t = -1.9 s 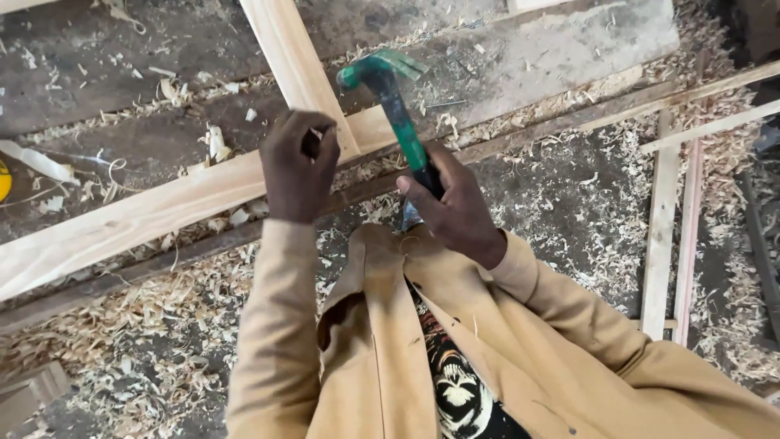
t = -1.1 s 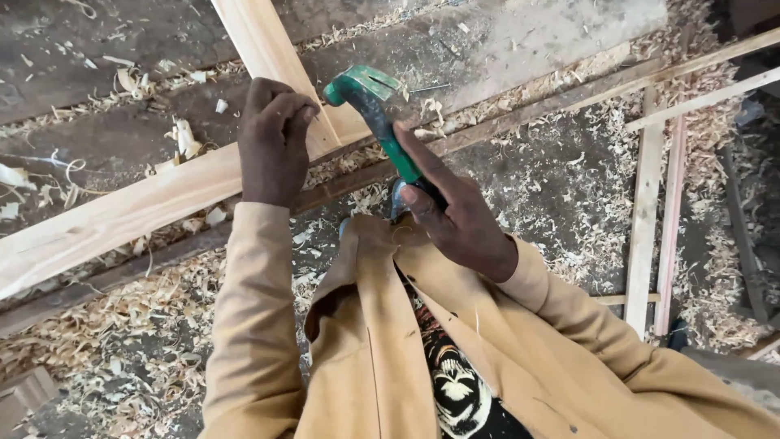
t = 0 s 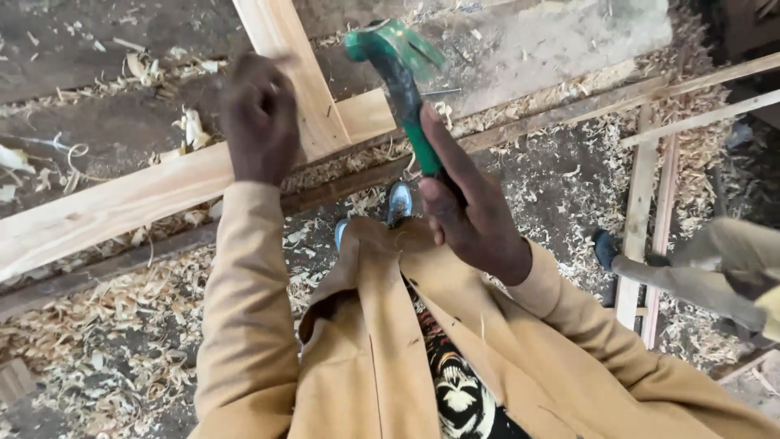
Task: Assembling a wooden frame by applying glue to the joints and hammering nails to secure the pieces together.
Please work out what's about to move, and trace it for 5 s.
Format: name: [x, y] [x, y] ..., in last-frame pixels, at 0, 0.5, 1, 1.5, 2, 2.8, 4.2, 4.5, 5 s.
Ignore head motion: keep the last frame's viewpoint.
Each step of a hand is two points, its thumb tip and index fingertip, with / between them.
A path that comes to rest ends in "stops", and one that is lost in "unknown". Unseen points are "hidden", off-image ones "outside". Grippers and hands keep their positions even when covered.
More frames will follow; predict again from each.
green claw hammer: [406, 101] [500, 79] [372, 96] [526, 81] [365, 127] [512, 115] [468, 85] [404, 123] [368, 151]
steel nail: hidden hidden hidden hidden hidden hidden [292, 103] [328, 116] hidden
left hand: [297, 78]/[317, 67] [295, 6]/outside [286, 13]/[229, 8] [256, 18]/[217, 8] [271, 14]/[238, 6] [393, 9]/[397, 5] [294, 76]/[301, 73] [321, 116]/[322, 119] [327, 117]/[324, 125]
right hand: [426, 182]/[427, 115] [459, 183]/[481, 135] [409, 174]/[404, 121] [452, 175]/[458, 132] [400, 181]/[395, 134] [513, 162]/[520, 126] [489, 143]/[489, 91] [436, 183]/[424, 125] [406, 210]/[397, 159]

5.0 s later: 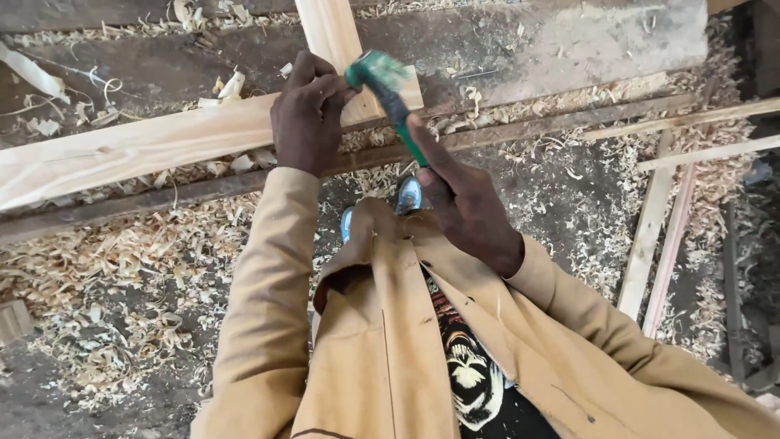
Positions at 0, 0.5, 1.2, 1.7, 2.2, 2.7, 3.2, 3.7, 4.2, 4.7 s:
green claw hammer: [396, 111] [423, 89] [398, 88] [489, 89] [581, 100] [497, 86] [406, 82] [481, 62] [571, 126] [411, 105]
steel nail: [475, 74] [475, 74] hidden hidden hidden [343, 66] [320, 76] [316, 77] [320, 81] [332, 82]
left hand: [356, 84]/[352, 93] [321, 40]/[337, 21] outside outside/[306, 12] [486, 77]/[486, 75] [304, 75]/[316, 75] [283, 83]/[295, 85] [280, 80]/[293, 83] [283, 81]/[298, 82] [303, 73]/[314, 77]
right hand: [425, 176]/[423, 122] [440, 151]/[439, 96] [423, 159]/[423, 110] [490, 162]/[501, 112] [577, 151]/[592, 112] [507, 147]/[508, 100] [427, 161]/[429, 101] [443, 159]/[461, 106] [468, 168]/[527, 134] [430, 166]/[435, 115]

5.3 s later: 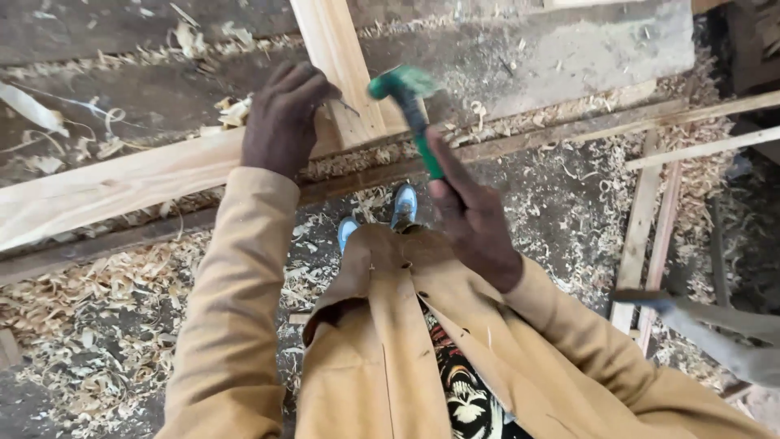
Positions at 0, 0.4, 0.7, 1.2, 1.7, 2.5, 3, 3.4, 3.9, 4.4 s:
green claw hammer: [417, 123] [398, 131] [442, 113] [411, 121] [463, 117] [397, 162] [400, 147] [437, 149] [428, 152] [448, 132]
steel nail: [349, 107] [340, 106] [351, 100] [355, 98] [354, 94] [338, 126] [335, 119] [347, 120] [362, 121] [362, 122]
left hand: [310, 89]/[332, 96] [311, 105]/[336, 101] [324, 88]/[336, 91] [321, 90]/[337, 89] [315, 110]/[341, 98] [301, 112]/[319, 120] [307, 116]/[321, 121] [312, 111]/[321, 116] [337, 105]/[347, 109] [332, 107]/[345, 110]
right hand: [432, 188]/[432, 140] [425, 189]/[423, 141] [456, 179]/[461, 124] [427, 185]/[425, 139] [470, 185]/[477, 138] [414, 223]/[415, 177] [417, 211]/[421, 167] [456, 210]/[461, 162] [444, 211]/[449, 164] [453, 204]/[459, 156]

